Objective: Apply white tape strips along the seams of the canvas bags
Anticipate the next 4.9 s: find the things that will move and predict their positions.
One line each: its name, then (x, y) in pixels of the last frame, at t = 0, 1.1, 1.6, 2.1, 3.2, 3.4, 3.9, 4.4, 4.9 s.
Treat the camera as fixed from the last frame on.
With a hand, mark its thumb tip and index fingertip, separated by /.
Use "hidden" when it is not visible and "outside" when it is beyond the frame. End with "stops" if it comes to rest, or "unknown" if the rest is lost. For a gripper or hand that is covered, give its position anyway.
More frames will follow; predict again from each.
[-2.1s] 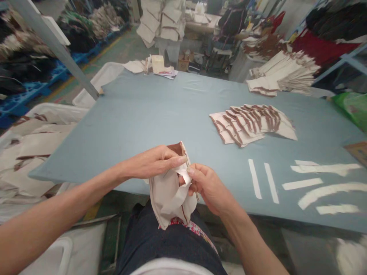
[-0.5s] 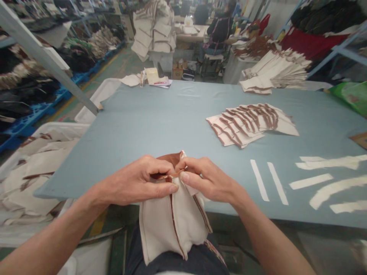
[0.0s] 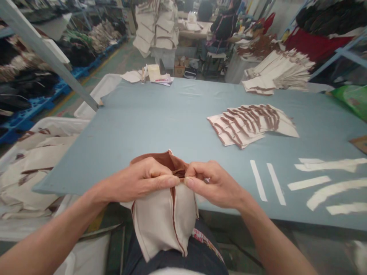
cream canvas bag with brown lining: (165, 206) hidden (170, 207) (176, 196) (203, 193) (189, 190) (201, 201) (193, 208) (193, 210)
white tape strip: hidden (206, 184) (218, 191) (225, 205) (237, 182) (229, 190) (223, 204) (223, 189) (208, 205)
right hand: (184, 181)/(194, 190) (205, 164)/(198, 159) (210, 176)/(196, 175) (210, 183)/(215, 179) (218, 167)/(227, 164) (214, 178)/(218, 173) (205, 190)/(207, 187) (196, 201)/(197, 185) (189, 198)/(202, 193)

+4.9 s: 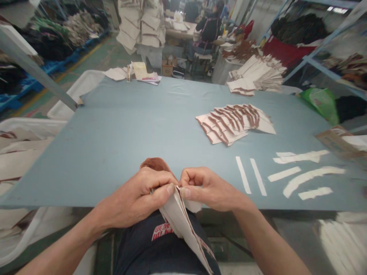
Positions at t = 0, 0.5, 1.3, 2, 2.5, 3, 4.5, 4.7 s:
cream canvas bag with brown lining: (179, 212) (174, 205) (178, 210) (174, 210) (170, 220) (163, 219) (154, 199) (155, 195)
white tape strip: (194, 205) (197, 192) (191, 202) hidden hidden hidden (189, 202) (185, 202)
left hand: (175, 186)/(160, 205) (173, 182)/(156, 202) (173, 188)/(168, 202) (172, 189)/(166, 204) (171, 200)/(161, 215) (164, 200)/(151, 211) (164, 196)/(167, 209) (165, 194)/(165, 209)
right hand: (174, 200)/(189, 194) (179, 191)/(186, 197) (179, 185)/(187, 193) (178, 181)/(176, 187) (180, 186)/(177, 194) (174, 190)/(180, 199) (177, 192)/(173, 192) (177, 193)/(173, 195)

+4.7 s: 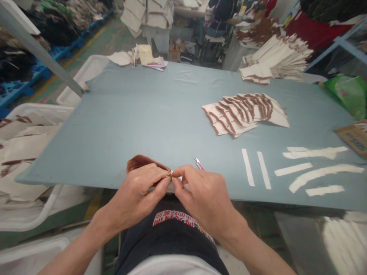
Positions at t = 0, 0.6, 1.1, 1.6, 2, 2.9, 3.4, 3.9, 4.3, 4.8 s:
cream canvas bag with brown lining: (156, 177) (160, 177) (166, 191) (171, 195) (173, 199) (175, 203) (180, 206) (166, 194) (168, 193) (168, 187)
white tape strip: (186, 186) (188, 187) (185, 198) (186, 189) (181, 180) (187, 193) (221, 216) (183, 188) (183, 183) (183, 180)
left hand: (166, 177)/(165, 191) (167, 178)/(170, 192) (168, 181)/(168, 195) (173, 175)/(172, 188) (177, 175)/(175, 191) (177, 187)/(175, 206) (173, 181)/(174, 204) (174, 177)/(162, 202) (173, 176)/(161, 201) (172, 173)/(163, 198)
right hand: (178, 177)/(174, 178) (175, 182)/(175, 183) (170, 182)/(176, 183) (182, 164)/(186, 171) (183, 164)/(184, 164) (188, 188)/(191, 195) (212, 209)/(223, 224) (182, 180)/(186, 190) (181, 179)/(186, 187) (181, 177)/(186, 184)

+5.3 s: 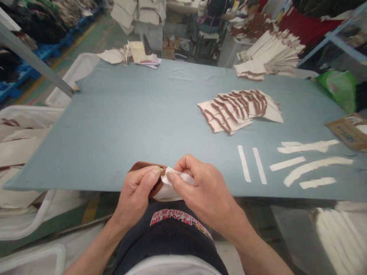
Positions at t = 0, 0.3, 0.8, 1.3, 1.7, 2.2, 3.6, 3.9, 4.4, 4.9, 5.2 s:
cream canvas bag with brown lining: (161, 186) (161, 182) (151, 182) (153, 179) (162, 189) (163, 191) (168, 194) (176, 210) (172, 209) (170, 206) (167, 205)
white tape strip: (175, 177) (175, 176) (175, 182) (178, 191) (176, 198) (177, 191) (173, 207) (178, 224) (173, 227) (164, 217) (164, 218)
left hand: (159, 170)/(156, 194) (167, 179)/(169, 183) (158, 183)/(166, 190) (159, 188)/(167, 195) (161, 187)/(171, 197) (167, 185)/(173, 195) (167, 174)/(166, 184) (168, 184)/(177, 195) (162, 184)/(164, 195) (168, 180)/(160, 191) (168, 180)/(162, 195)
right hand: (171, 173)/(177, 179) (171, 173)/(177, 179) (168, 178)/(176, 188) (170, 182)/(179, 191) (164, 182)/(177, 192) (173, 165)/(178, 193) (202, 188)/(199, 179) (163, 231)/(165, 168) (164, 199)/(188, 190) (175, 178)/(175, 179) (175, 179)/(174, 182)

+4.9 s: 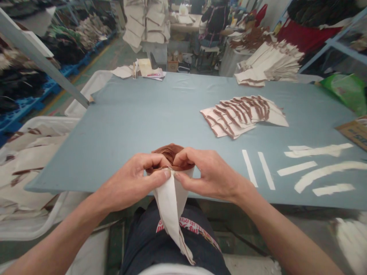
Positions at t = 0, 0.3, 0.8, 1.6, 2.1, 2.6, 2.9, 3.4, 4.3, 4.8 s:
cream canvas bag with brown lining: (173, 197) (171, 196) (172, 202) (169, 204) (168, 204) (167, 199) (166, 196) (168, 192) (158, 194) (163, 193)
white tape strip: (168, 206) (167, 207) (166, 214) (166, 217) (168, 217) (171, 211) (170, 207) (171, 204) (154, 209) (159, 206)
left hand: (171, 173)/(164, 185) (172, 174)/(166, 187) (170, 170)/(166, 183) (171, 174)/(167, 186) (171, 173)/(171, 187) (173, 168)/(171, 180) (172, 166)/(170, 177) (172, 164)/(172, 177) (148, 174)/(161, 174) (154, 175)/(174, 174)
right hand: (177, 173)/(178, 174) (178, 174)/(177, 176) (178, 166)/(177, 176) (181, 167)/(179, 173) (179, 171)/(182, 179) (187, 159)/(185, 175) (187, 155)/(183, 168) (178, 164)/(169, 154) (166, 179)/(171, 179) (168, 173)/(171, 177)

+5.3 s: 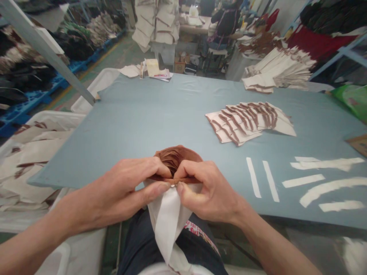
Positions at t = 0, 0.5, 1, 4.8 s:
cream canvas bag with brown lining: (172, 205) (166, 211) (187, 202) hidden
white tape strip: (168, 222) (166, 226) (184, 221) hidden
left hand: (163, 184)/(167, 189) (182, 177)/(158, 183) (190, 175)/(169, 190) unknown
right hand: (183, 187)/(182, 192) (179, 192)/(183, 195) (195, 183)/(198, 191) (210, 145)/(210, 147)

